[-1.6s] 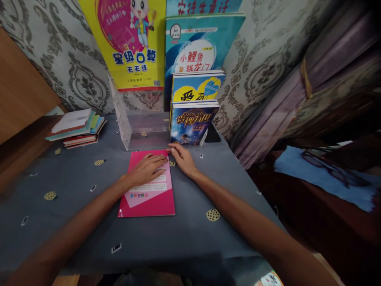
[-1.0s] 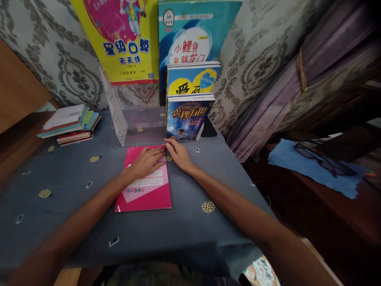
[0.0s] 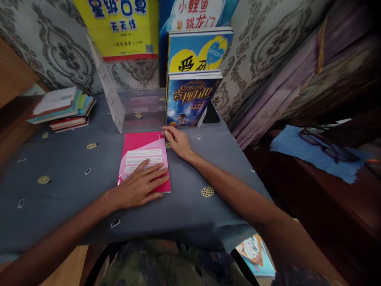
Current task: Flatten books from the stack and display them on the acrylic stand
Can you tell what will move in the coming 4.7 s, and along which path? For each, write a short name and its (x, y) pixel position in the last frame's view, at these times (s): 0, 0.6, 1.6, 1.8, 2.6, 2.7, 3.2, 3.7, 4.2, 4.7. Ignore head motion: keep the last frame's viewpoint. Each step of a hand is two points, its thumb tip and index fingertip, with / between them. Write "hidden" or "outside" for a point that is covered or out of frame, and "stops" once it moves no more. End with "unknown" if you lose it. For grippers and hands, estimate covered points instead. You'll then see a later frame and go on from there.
left hand: (162, 196)/(170, 177) (159, 194)/(170, 190) (130, 142)/(136, 137) (131, 143)/(136, 137) (131, 143)/(136, 137) (131, 143)/(136, 137) (131, 144)/(136, 138) (134, 144)/(141, 139) (161, 141)/(166, 137) (162, 176)/(171, 168)
right hand: (164, 131)/(160, 129) (160, 145)/(155, 139) (128, 167)/(123, 160) (121, 182)/(116, 174) (123, 201)/(110, 195) (124, 204)/(111, 195) (141, 203)/(132, 190) (160, 185)/(152, 174) (158, 188)/(152, 174) (174, 161)/(166, 156)

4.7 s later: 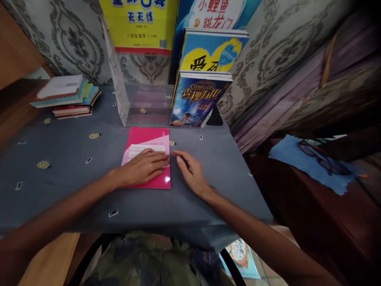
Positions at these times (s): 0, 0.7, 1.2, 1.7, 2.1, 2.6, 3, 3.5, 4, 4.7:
pink children's picture book: (146, 156) (144, 171) (138, 208) (142, 137) (147, 155) stops
left hand: (163, 171)/(172, 164) (130, 207)/(138, 170) (94, 241)/(122, 213) (107, 113)/(110, 102) (130, 131)/(125, 127) (129, 137)/(133, 137) (127, 139)/(133, 134) (129, 138)/(133, 136) (143, 137)/(149, 135) (160, 152)/(173, 151)
right hand: (177, 158)/(169, 152) (163, 217)/(157, 182) (168, 231)/(156, 221) (174, 124)/(173, 137) (164, 132)/(169, 143) (151, 140)/(150, 141) (130, 139)/(125, 130) (160, 139)/(153, 132) (172, 131)/(164, 124) (171, 132)/(164, 123)

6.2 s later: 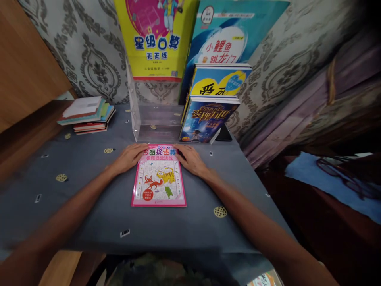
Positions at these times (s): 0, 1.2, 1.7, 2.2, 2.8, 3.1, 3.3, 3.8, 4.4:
left hand: (145, 154)/(151, 149) (142, 151)/(149, 147) (146, 171)/(152, 159) (147, 184)/(152, 164) (148, 185)/(152, 165) (150, 196)/(164, 192) (163, 211)/(179, 208) (177, 169)/(182, 161) (162, 164)/(165, 154)
right hand: (177, 155)/(171, 147) (139, 207)/(128, 205) (138, 211)/(127, 209) (148, 216)/(138, 210) (177, 217)/(163, 205) (188, 224)/(176, 218) (188, 223)/(178, 221) (189, 224)/(180, 220) (185, 210)/(175, 202)

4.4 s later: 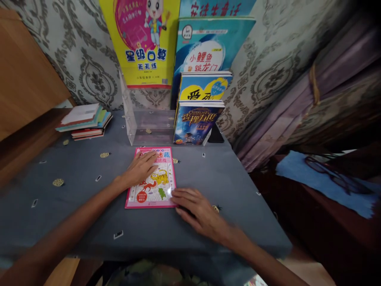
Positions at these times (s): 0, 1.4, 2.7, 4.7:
left hand: (156, 166)/(159, 156) (141, 157)/(143, 155) (141, 162)/(144, 155) (138, 163)/(135, 162)
right hand: (177, 209)/(167, 202) (167, 163)/(165, 155) (167, 161)/(165, 153) (168, 192)/(163, 175)

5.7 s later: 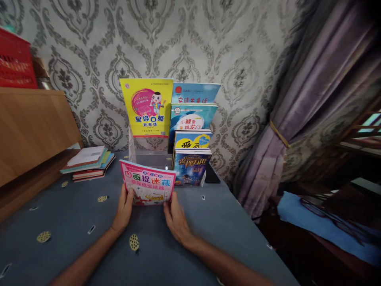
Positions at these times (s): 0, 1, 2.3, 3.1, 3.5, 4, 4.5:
pink children's picture book: (148, 187) (151, 188) (151, 193) (153, 196) (152, 195) (147, 214) (150, 202)
left hand: (131, 187)/(131, 179) (140, 192)/(135, 182) (141, 194)/(135, 186) (133, 195)/(136, 194) (129, 192)/(134, 193) unknown
right hand: (167, 202)/(163, 193) (167, 208)/(168, 190) (162, 212)/(157, 206) (169, 205)/(168, 196) (171, 205)/(166, 198) (169, 206)/(163, 199) (170, 207)/(167, 197)

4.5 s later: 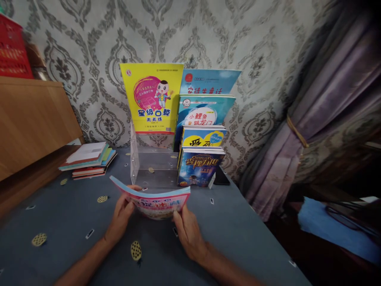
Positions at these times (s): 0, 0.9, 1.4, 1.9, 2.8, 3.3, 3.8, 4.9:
pink children's picture book: (152, 205) (153, 197) (153, 197) (154, 197) (152, 199) (150, 184) (152, 182) (150, 173)
right hand: (176, 213)/(171, 201) (173, 211)/(174, 195) (174, 210)/(173, 196) (174, 211)/(174, 195) (175, 210)/(171, 207) (172, 191)/(168, 189) (172, 190)/(170, 190) (172, 181)/(169, 179)

